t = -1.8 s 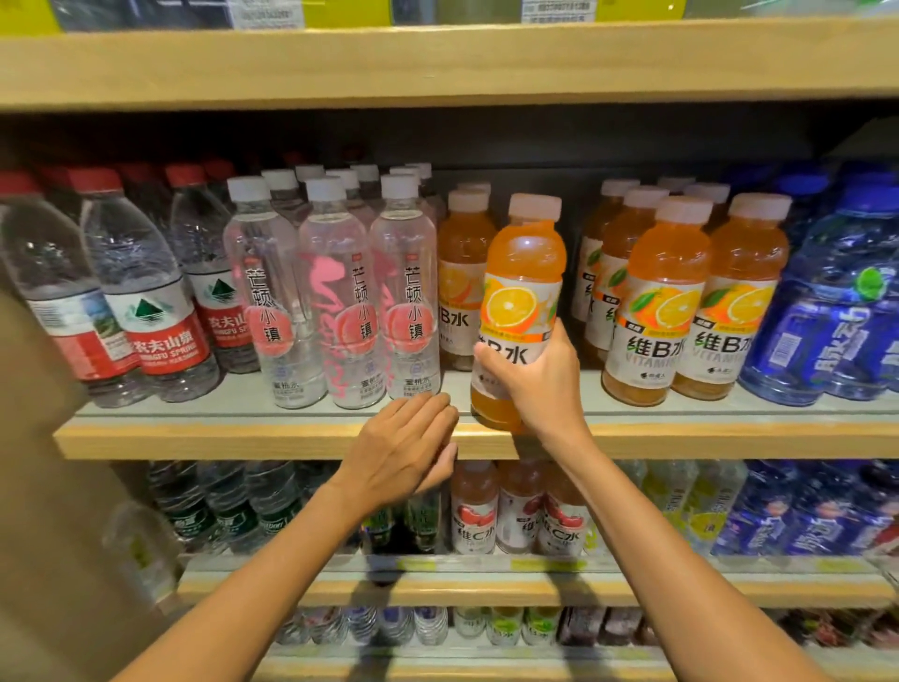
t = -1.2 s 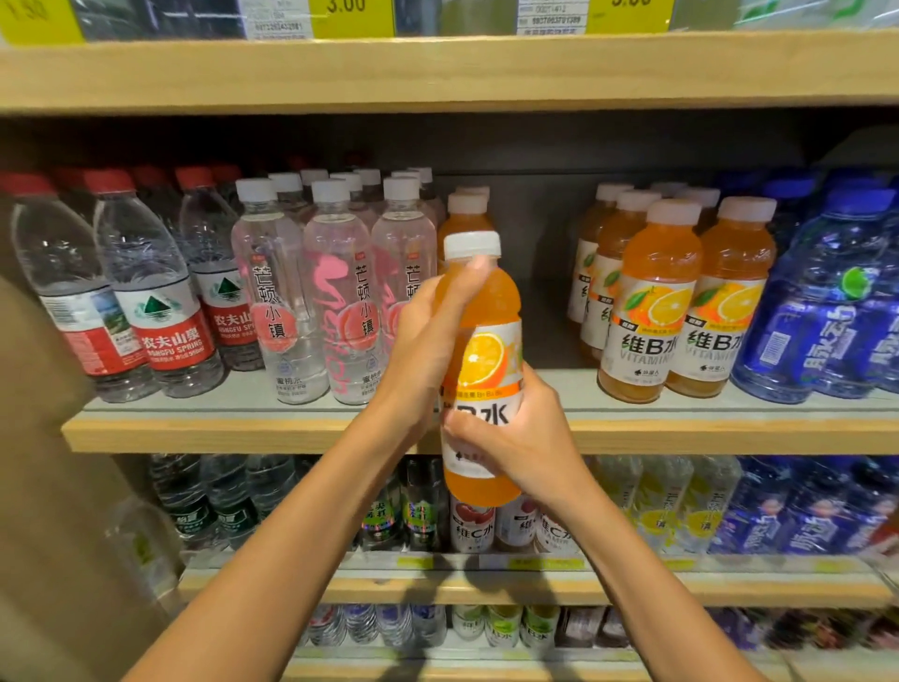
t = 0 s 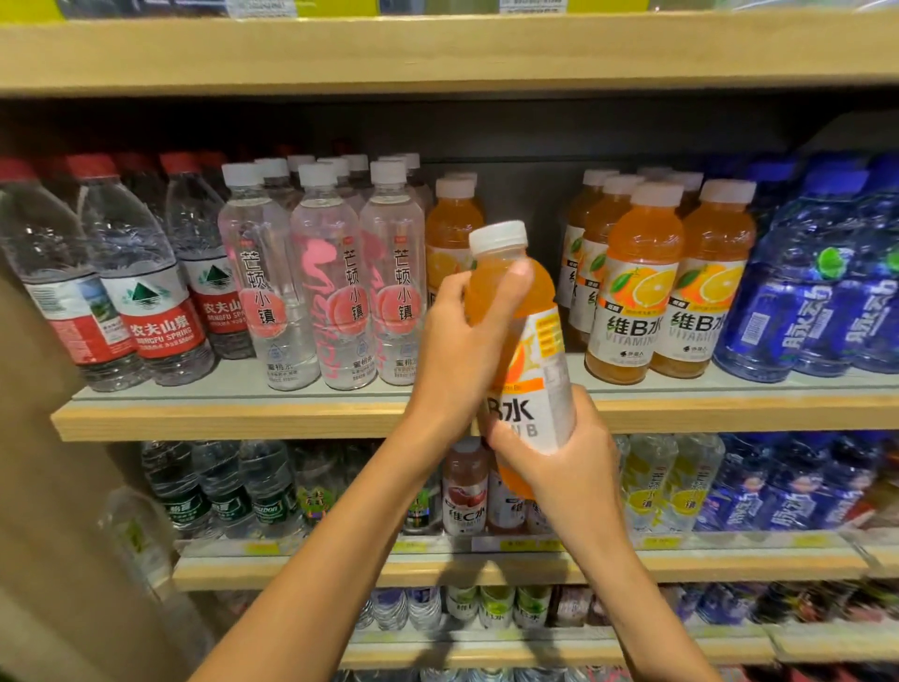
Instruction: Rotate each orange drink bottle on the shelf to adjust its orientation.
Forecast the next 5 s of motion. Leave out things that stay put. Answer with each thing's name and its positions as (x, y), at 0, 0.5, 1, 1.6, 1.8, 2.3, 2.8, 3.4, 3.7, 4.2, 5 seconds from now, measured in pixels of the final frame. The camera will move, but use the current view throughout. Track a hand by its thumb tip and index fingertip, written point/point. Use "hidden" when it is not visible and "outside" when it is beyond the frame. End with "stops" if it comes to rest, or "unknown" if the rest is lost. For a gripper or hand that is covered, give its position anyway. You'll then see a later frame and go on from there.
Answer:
orange vitamin drink bottle: (518, 360) (508, 358) (506, 359) (496, 337) (495, 334) (523, 322) (528, 273) (531, 254) (532, 250) (550, 241) (550, 241)
orange vitamin drink bottle: (449, 239) (449, 239) (449, 239) (449, 239) (449, 239) (449, 239) (449, 239) (449, 239) (449, 239) (450, 225) (604, 208)
left hand: (528, 269)/(508, 278) (533, 289)/(534, 279) (528, 279)/(527, 285) (526, 259)/(513, 266) (512, 257)/(536, 259) (474, 275)/(506, 298) (488, 406)/(471, 386) (483, 406)/(466, 387) (483, 406)/(465, 388) (479, 406)/(463, 386) (472, 275)/(482, 276)
right hand: (481, 424)/(522, 400) (542, 393)/(485, 381) (502, 392)/(471, 389) (485, 390)/(499, 358) (507, 391)/(469, 379) (481, 382)/(502, 352) (493, 316)/(507, 311) (516, 300)/(546, 311) (528, 298)/(556, 295) (436, 318)/(475, 334) (482, 341)/(508, 295)

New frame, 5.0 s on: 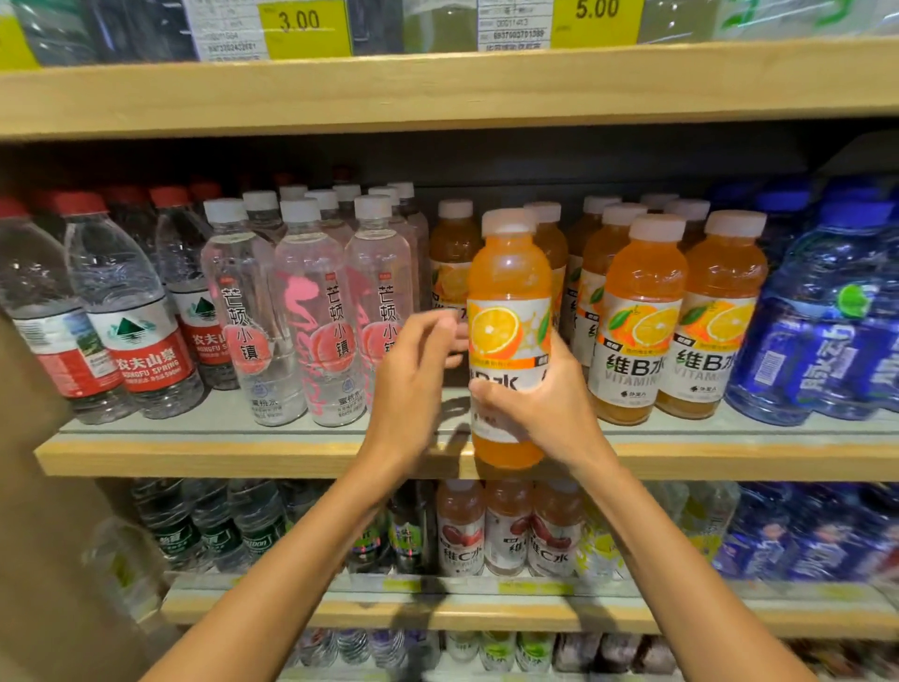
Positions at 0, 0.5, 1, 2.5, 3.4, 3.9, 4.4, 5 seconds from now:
orange vitamin drink bottle: (508, 339) (495, 390) (522, 408) (506, 375) (477, 379) (528, 345) (547, 335) (537, 307)
left hand: (455, 316)/(469, 315) (515, 306)/(502, 301) (507, 290)/(557, 290) (510, 291)/(496, 305) (480, 291)/(525, 287) (462, 320)/(480, 332) (482, 452)/(472, 434) (479, 451)/(469, 433)
right hand: (467, 384)/(498, 333) (486, 430)/(478, 389) (530, 428)/(437, 443) (483, 415)/(485, 404) (447, 450)/(449, 406) (480, 400)/(526, 359) (502, 383)/(554, 348) (518, 362)/(554, 348)

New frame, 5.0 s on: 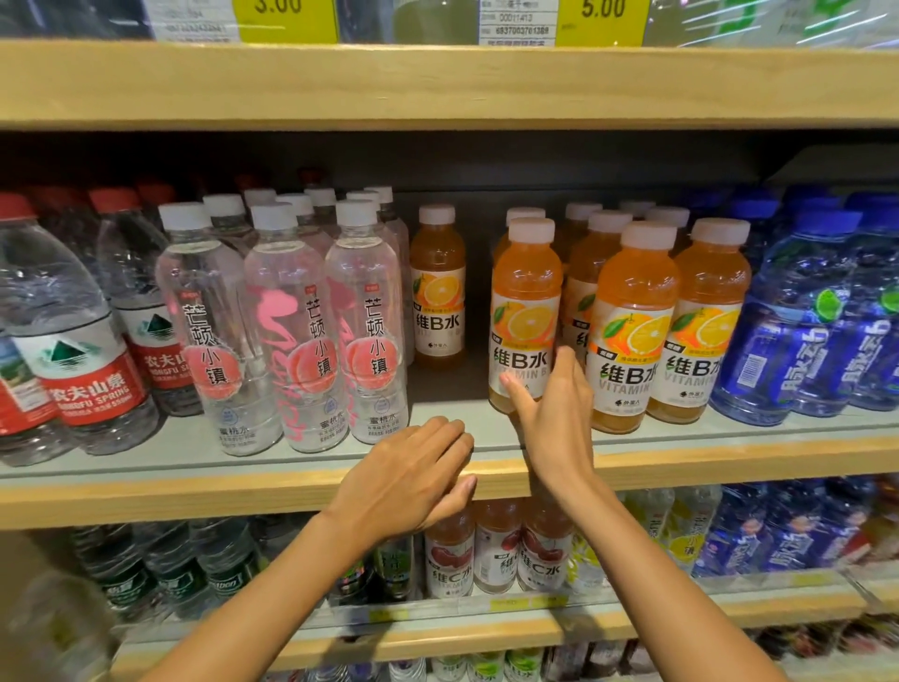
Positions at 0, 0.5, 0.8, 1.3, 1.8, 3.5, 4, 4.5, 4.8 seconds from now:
orange vitamin drink bottle: (437, 285) (437, 285) (437, 285) (438, 281) (454, 316) (500, 387) (469, 404) (452, 428) (482, 393)
left hand: (475, 470)/(461, 450) (454, 473)/(440, 455) (446, 471)/(437, 444) (446, 477)/(440, 441) (448, 477)/(435, 453) (492, 307)/(481, 314) (493, 323)/(486, 325) (441, 339)/(493, 318) (451, 301)/(458, 311)
right hand: (508, 374)/(543, 357) (531, 369)/(548, 359) (447, 357)/(462, 351) (409, 328)/(454, 300) (425, 365)/(456, 355) (461, 441)/(492, 415) (473, 456)/(463, 418) (477, 448)/(407, 458) (473, 432)/(457, 417)

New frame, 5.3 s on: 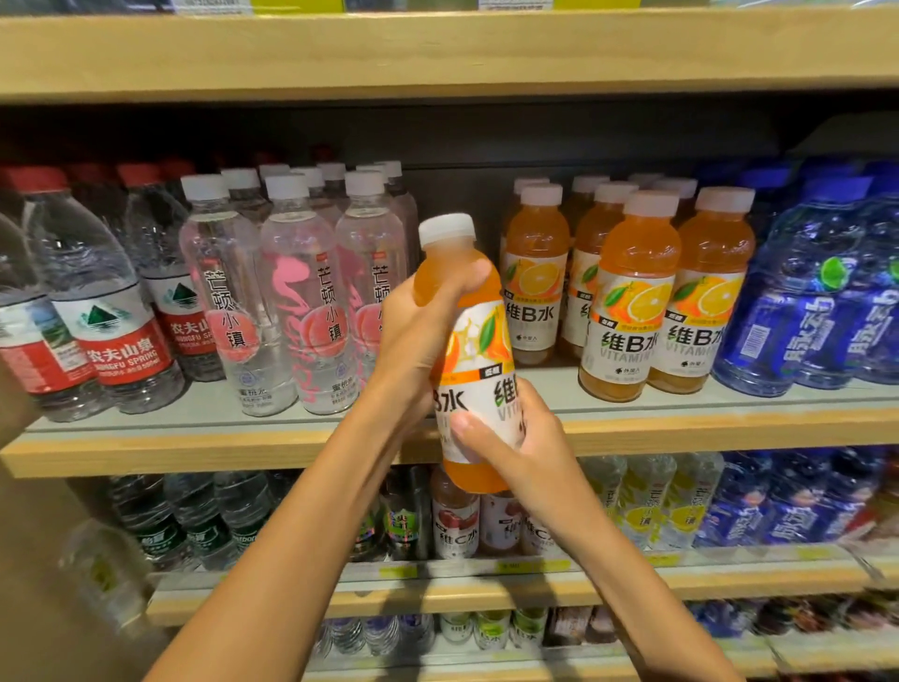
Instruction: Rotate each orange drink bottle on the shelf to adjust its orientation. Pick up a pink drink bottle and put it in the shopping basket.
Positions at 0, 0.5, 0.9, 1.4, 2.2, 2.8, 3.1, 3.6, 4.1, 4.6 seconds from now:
orange vitamin drink bottle: (469, 356) (494, 369) (560, 315) (558, 316) (559, 300) stops
clear pink peach drink bottle: (372, 274) (372, 274) (372, 274) (372, 274) (372, 274) (372, 274) (352, 286) (395, 309) (327, 378) (280, 362)
left hand: (495, 276)/(480, 275) (497, 275)/(533, 277) (488, 413)/(480, 393) (476, 431)/(468, 409) (460, 432)/(459, 418) (343, 453)/(348, 419) (345, 452)/(358, 412) (343, 442)/(352, 415) (394, 276)/(406, 282) (370, 239)/(413, 244)
right hand: (448, 418)/(463, 382) (454, 435)/(463, 400) (509, 360)/(550, 322) (522, 384)/(588, 346) (546, 389)/(562, 367) (393, 369)/(435, 329) (347, 353)/(396, 331) (409, 352)/(417, 347) (361, 454)/(387, 405) (400, 417)/(344, 434)

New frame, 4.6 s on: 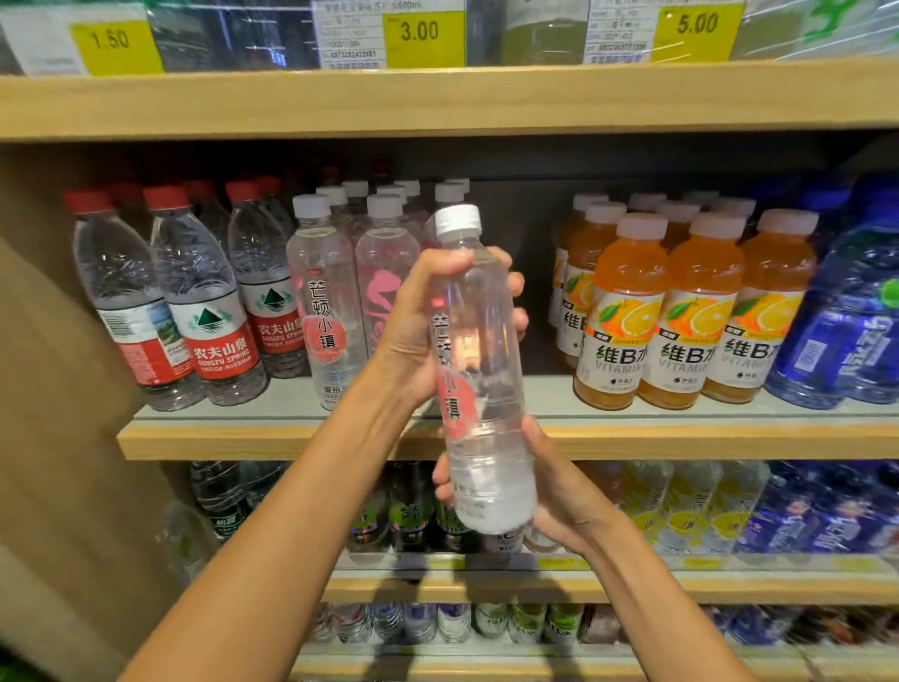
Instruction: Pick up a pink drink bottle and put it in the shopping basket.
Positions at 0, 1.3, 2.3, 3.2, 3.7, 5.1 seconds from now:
clear pink peach drink bottle: (478, 371) (462, 364) (520, 309) (523, 287) (522, 273) (526, 271)
clear pink peach drink bottle: (447, 194) (447, 194) (447, 194) (447, 194) (447, 194) (505, 293)
left hand: (496, 263)/(515, 264) (477, 263)/(476, 274) (470, 397)/(467, 388) (475, 435)/(470, 409) (472, 436)/(465, 410) (440, 342)/(457, 343)
right hand: (504, 417)/(435, 431) (460, 434)/(459, 394) (485, 365)/(512, 331) (506, 356)/(540, 346) (521, 346)/(545, 342) (467, 346)/(505, 304)

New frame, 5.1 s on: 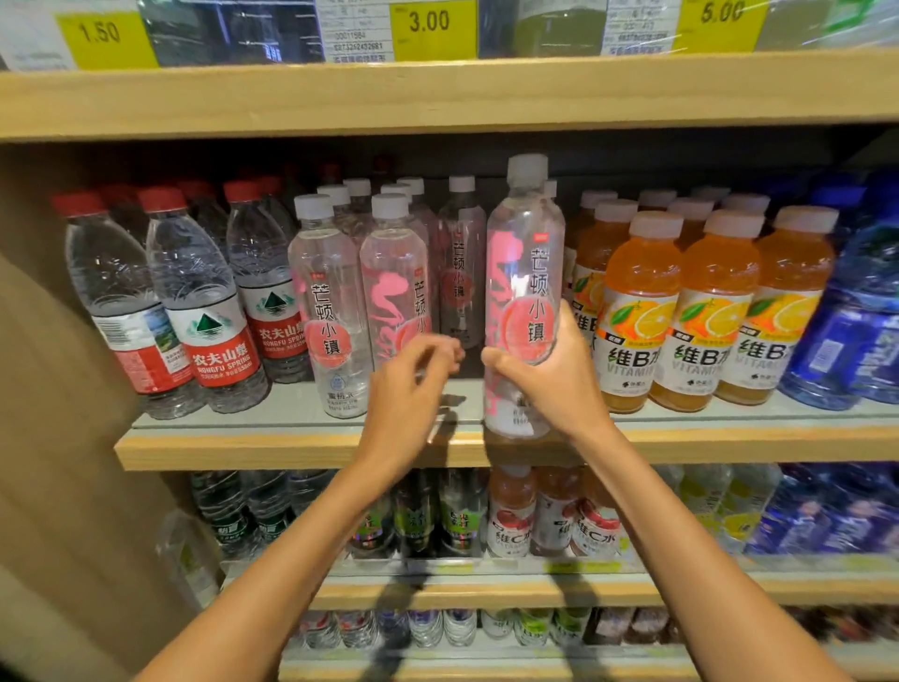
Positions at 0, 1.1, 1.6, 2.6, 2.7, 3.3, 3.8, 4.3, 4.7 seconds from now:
clear pink peach drink bottle: (521, 298) (477, 371) (491, 352) (846, 669) outside outside outside outside outside
left hand: (449, 347)/(466, 347) (480, 268)/(527, 266) (511, 255)/(496, 251) (893, 677)/(887, 633) outside outside outside outside outside
right hand: (477, 350)/(516, 306) (467, 444)/(432, 427) (460, 423)/(482, 385) outside/(805, 668) outside outside outside outside outside

